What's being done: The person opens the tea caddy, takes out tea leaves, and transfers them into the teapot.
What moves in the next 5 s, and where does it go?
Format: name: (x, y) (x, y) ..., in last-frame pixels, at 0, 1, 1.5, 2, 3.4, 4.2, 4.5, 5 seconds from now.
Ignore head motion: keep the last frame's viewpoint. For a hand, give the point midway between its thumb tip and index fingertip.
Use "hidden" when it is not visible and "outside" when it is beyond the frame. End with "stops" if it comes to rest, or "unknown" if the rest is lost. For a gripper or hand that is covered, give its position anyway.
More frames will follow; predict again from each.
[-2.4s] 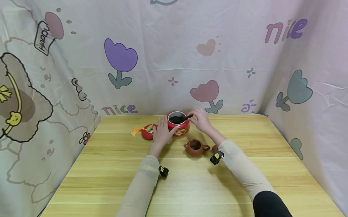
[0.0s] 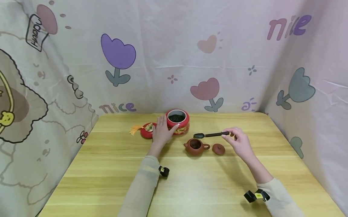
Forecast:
dark long-handled tea scoop: (212, 134) (214, 139) (228, 129) (240, 128) (245, 136) stops
right hand: (221, 134) (220, 142) (235, 134) (245, 131) (251, 141) (249, 145) (250, 142) (251, 131)

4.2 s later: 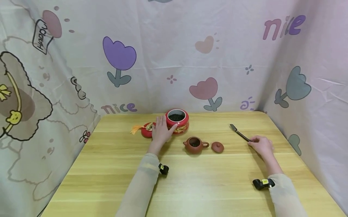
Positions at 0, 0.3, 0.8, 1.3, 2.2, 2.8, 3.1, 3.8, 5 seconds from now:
brown clay teapot lid: (217, 147) (217, 147) (217, 147) (217, 147) (217, 147) (217, 147) (217, 146) (216, 143) (196, 139)
right hand: (248, 142) (249, 140) (249, 129) (237, 129) (216, 143) (216, 146) (217, 146) (215, 143) (194, 137)

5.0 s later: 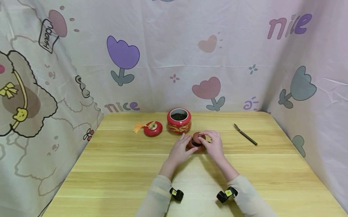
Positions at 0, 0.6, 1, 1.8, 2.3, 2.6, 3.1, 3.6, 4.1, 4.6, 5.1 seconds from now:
left hand: (192, 143) (191, 143) (191, 143) (191, 143) (188, 138) (181, 133) (167, 125) (154, 123) (149, 122) (149, 124) (148, 125)
right hand: (196, 137) (194, 139) (193, 140) (193, 141) (195, 138) (196, 135) (195, 120) (188, 114) (185, 115) (182, 116) (181, 116)

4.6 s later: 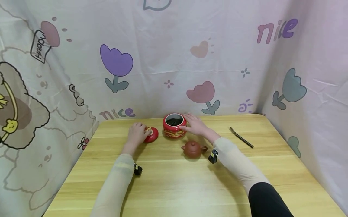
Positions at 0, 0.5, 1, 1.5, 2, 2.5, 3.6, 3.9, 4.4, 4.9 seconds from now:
red tea caddy lid with tassel: (150, 134) (150, 134) (150, 133) (151, 125) (156, 118) (166, 114) (175, 116) stops
left hand: (144, 131) (144, 132) (143, 130) (144, 123) (149, 116) (159, 112) (170, 113) stops

